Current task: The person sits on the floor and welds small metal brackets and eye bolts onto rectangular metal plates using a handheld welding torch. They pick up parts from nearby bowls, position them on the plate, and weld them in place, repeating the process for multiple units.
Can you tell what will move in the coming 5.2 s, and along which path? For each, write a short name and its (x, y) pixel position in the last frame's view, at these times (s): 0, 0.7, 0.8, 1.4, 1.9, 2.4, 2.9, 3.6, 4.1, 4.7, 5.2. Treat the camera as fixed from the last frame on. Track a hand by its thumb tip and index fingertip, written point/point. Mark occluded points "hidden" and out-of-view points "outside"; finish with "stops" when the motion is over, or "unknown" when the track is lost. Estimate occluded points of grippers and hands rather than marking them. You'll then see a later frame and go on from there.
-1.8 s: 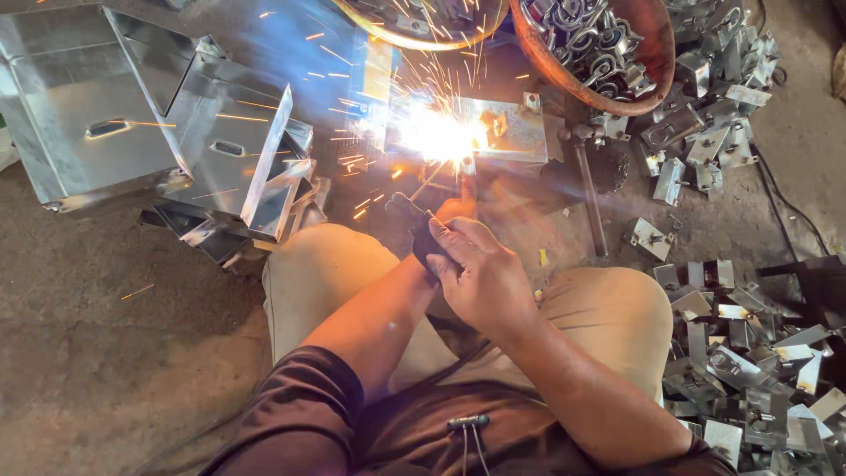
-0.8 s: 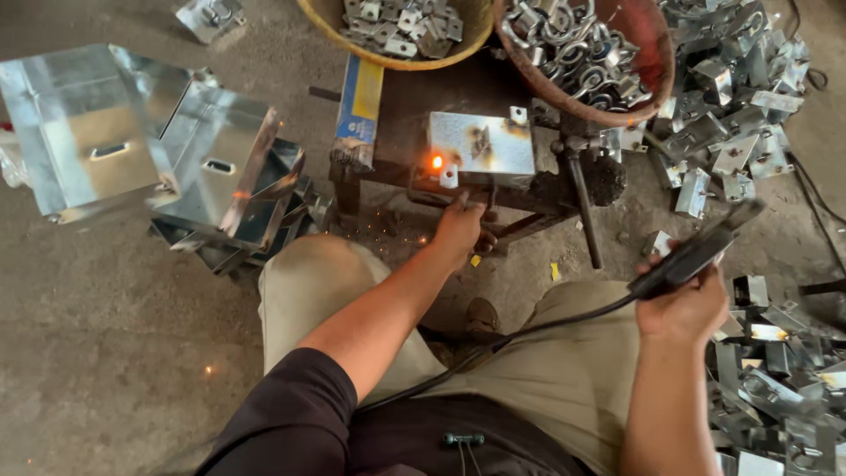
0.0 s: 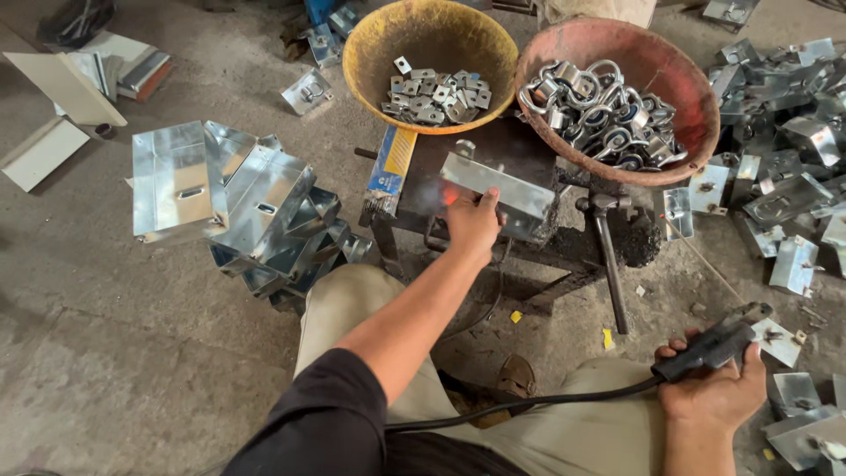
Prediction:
black welding electrode holder: (710, 348) (713, 349) (714, 350) (755, 383) (755, 458) (769, 459) (788, 460) stops
rectangular metal tray with welded tabs: (497, 192) outside outside (321, 110) stops
slotted rectangular metal tray: (176, 178) (176, 178) (176, 178) (158, 142) (436, 190) (483, 198) (495, 208) (495, 208) (495, 208) (495, 208) (496, 232)
steel ring with mounting clamp: hidden hidden hidden hidden hidden hidden hidden (627, 151) (592, 261) (526, 211) (498, 212)
metal-handled hammer: (608, 258) (608, 258) (608, 258) (608, 258) (608, 258) (608, 258) (608, 258) (623, 234) (631, 244) stops
left hand: (497, 188)/(501, 196) outside outside (222, 169)/(197, 157) (403, 154)/(400, 186) (511, 216)/(492, 210) (635, 158)/(622, 147) (639, 166)/(624, 142) (610, 249)/(610, 240) (526, 192)/(529, 194) (514, 187)/(507, 185)
right hand: (759, 349)/(712, 328) (759, 353)/(711, 336) (763, 355)/(710, 335) (790, 379)/(745, 365) (769, 452)/(768, 469) (710, 269)/(718, 256) (553, 281)/(559, 264) (612, 259)/(630, 239) (574, 286)/(571, 276) (565, 272)/(591, 237) (633, 279)/(645, 263)

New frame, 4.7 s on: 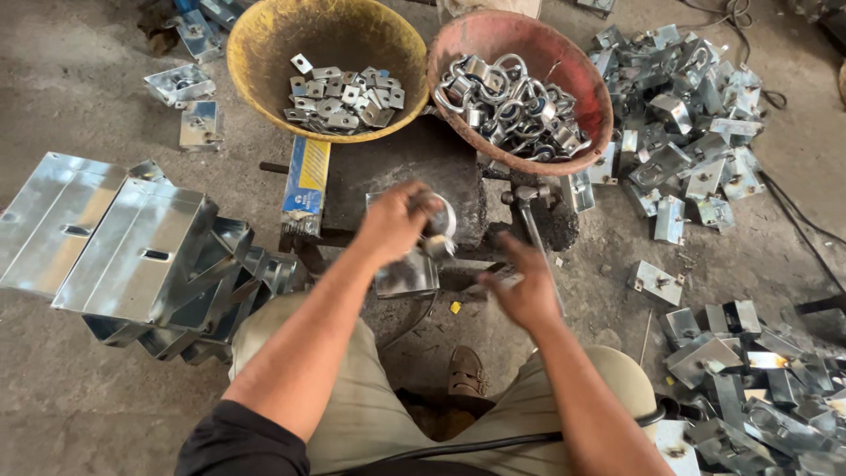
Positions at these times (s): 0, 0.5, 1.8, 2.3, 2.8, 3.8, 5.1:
black welding electrode holder: (674, 409) (674, 409) (674, 409) (674, 409) (674, 409) (674, 409) (537, 255)
slotted rectangular metal tray: (403, 258) (412, 253) (416, 251) (421, 255) (435, 202) (431, 198) (428, 184)
steel ring with mounting clamp: (438, 225) (411, 228) (410, 236) (415, 239) (422, 197) (427, 195) (433, 179)
metal-handled hammer: (534, 238) (537, 232) (671, 267) (471, 277) (542, 235) (555, 236) (555, 236)
left hand: (435, 206)/(438, 207) (422, 202)/(415, 200) (421, 215)/(406, 181) (412, 212)/(393, 200) (420, 195)/(405, 193) (432, 186)/(428, 177) (421, 180)/(422, 175)
right hand: (483, 277)/(501, 239) (544, 269)/(551, 251) (671, 307)/(667, 288) (488, 325)/(495, 298) (559, 276)/(566, 253) (696, 412)/(701, 425) (504, 264)/(538, 246)

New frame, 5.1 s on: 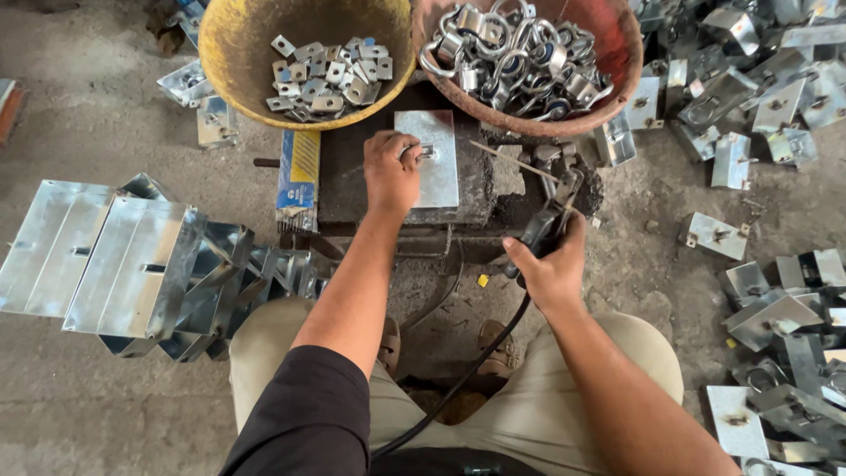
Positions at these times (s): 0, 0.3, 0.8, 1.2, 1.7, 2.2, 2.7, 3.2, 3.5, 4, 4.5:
black welding electrode holder: (545, 227) (521, 222) (513, 221) (509, 220) (508, 222) (508, 220) (556, 214) (561, 229) (568, 238) (576, 237) (585, 239)
slotted rectangular metal tray: (427, 159) (427, 159) (427, 159) (427, 159) (427, 159) (427, 159) (427, 159) (427, 159) (400, 150) (396, 167) (401, 171)
steel ring with mounting clamp: (426, 152) (426, 152) (426, 152) (426, 152) (426, 152) (426, 152) (426, 152) (426, 152) (395, 148) (393, 191) (401, 191)
left hand: (415, 152)/(415, 146) (417, 149)/(420, 145) (418, 149)/(419, 143) (416, 143)/(413, 138) (415, 146)/(416, 139) (409, 152)/(411, 147) (409, 137)/(412, 134) (467, 215)/(391, 180) (425, 189)/(361, 177) (352, 223)/(424, 219) (362, 228)/(433, 223)
right hand: (509, 240)/(548, 215) (487, 243)/(529, 213) (480, 240)/(517, 209) (478, 238)/(521, 204) (478, 239)/(514, 209) (475, 238)/(519, 201) (515, 227)/(567, 200) (520, 234)/(571, 203) (523, 240)/(570, 212) (533, 239)/(576, 216) (545, 234)/(586, 219)

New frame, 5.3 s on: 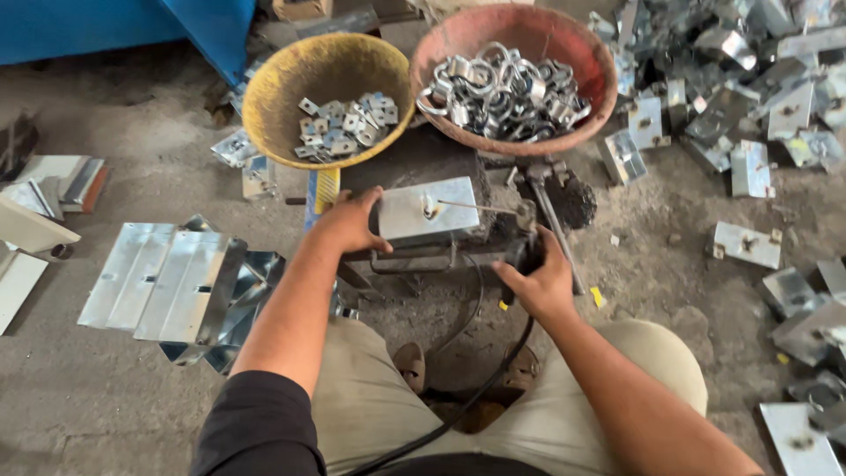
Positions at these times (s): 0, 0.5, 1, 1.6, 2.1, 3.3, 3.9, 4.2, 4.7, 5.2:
black welding electrode holder: (524, 249) (508, 252) (506, 253) (507, 250) (537, 228) (414, 283) stops
left hand: (387, 253)/(377, 186) (385, 251)/(385, 192) (386, 251)/(386, 191) (388, 248)/(383, 190) (398, 250)/(378, 181) (468, 352)/(474, 322) (467, 346)/(469, 328) (466, 344)/(468, 332) stops
right hand: (498, 267)/(539, 228) (486, 270)/(520, 230) (484, 269)/(519, 226) (484, 266)/(517, 225) (522, 235)/(538, 205) (414, 300)/(419, 267) (409, 299)/(406, 266) (415, 297)/(413, 266) (414, 295)/(412, 260) (411, 293)/(410, 258)

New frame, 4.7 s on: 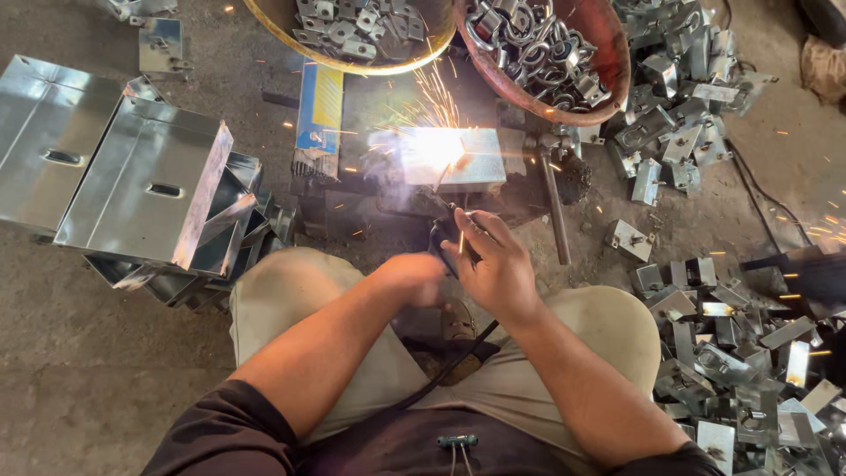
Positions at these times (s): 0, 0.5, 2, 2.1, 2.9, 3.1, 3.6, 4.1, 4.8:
black welding electrode holder: (446, 233) (450, 232) (585, 206) (581, 204) (568, 205) (569, 203) (570, 204) (568, 197) (556, 200)
slotted rectangular metal tray: (452, 156) (452, 156) (440, 144) (441, 145) (445, 139) stops
left hand: (444, 307)/(437, 290) (444, 307)/(434, 287) (391, 187)/(401, 97) (390, 190)/(402, 102) (352, 40)/(342, 24) (348, 38)/(333, 17) outside (318, 24)/(311, 15) (371, 8)/outside
right hand: (445, 248)/(457, 210) (445, 246)/(459, 208) (563, 206)/(582, 198) (559, 204)/(577, 196) (547, 207)/(580, 192) (549, 206)/(578, 189) (550, 205)/(575, 189) (550, 200)/(572, 186) (534, 215)/(565, 187)

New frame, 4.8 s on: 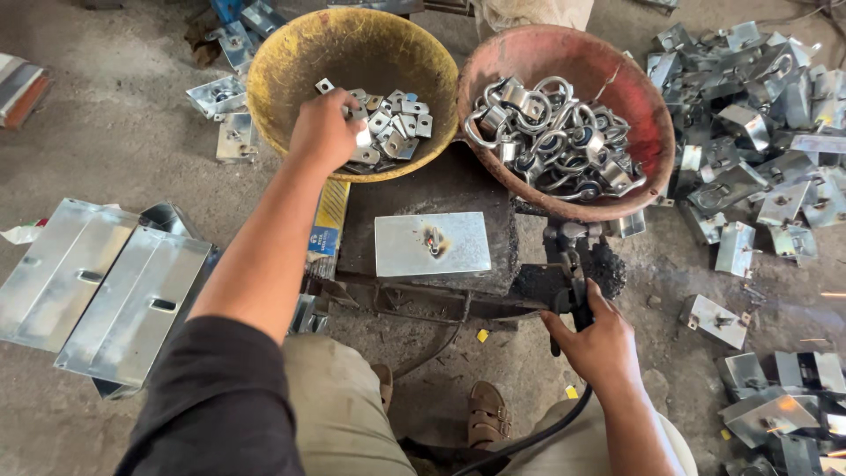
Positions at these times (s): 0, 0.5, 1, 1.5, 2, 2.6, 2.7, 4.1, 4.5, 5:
black welding electrode holder: (575, 299) (583, 306) (445, 384) (422, 360) (416, 355) (406, 356) (405, 355) (530, 346) (499, 359) (491, 360)
small metal bracket with hole: (360, 132) (354, 247) (335, 246) (329, 243) (324, 239) (322, 240) (324, 239) (381, 265) (387, 258) (388, 261)
left hand: (362, 124)/(352, 104) (359, 247)/(351, 242) (328, 252)/(327, 243) (323, 251)/(323, 248) (321, 251)/(322, 250) (319, 251)/(319, 250) (321, 249)/(322, 250) (376, 273)/(382, 277) (380, 266)/(382, 271) (383, 269)/(384, 274)
right hand: (546, 318)/(589, 281) (560, 327)/(590, 298) (454, 417)/(461, 369) (424, 386)/(430, 347) (421, 382)/(427, 340) (416, 380)/(420, 341) (413, 385)/(415, 346) (536, 374)/(546, 320) (470, 400)/(511, 340) (462, 399)/(499, 340)

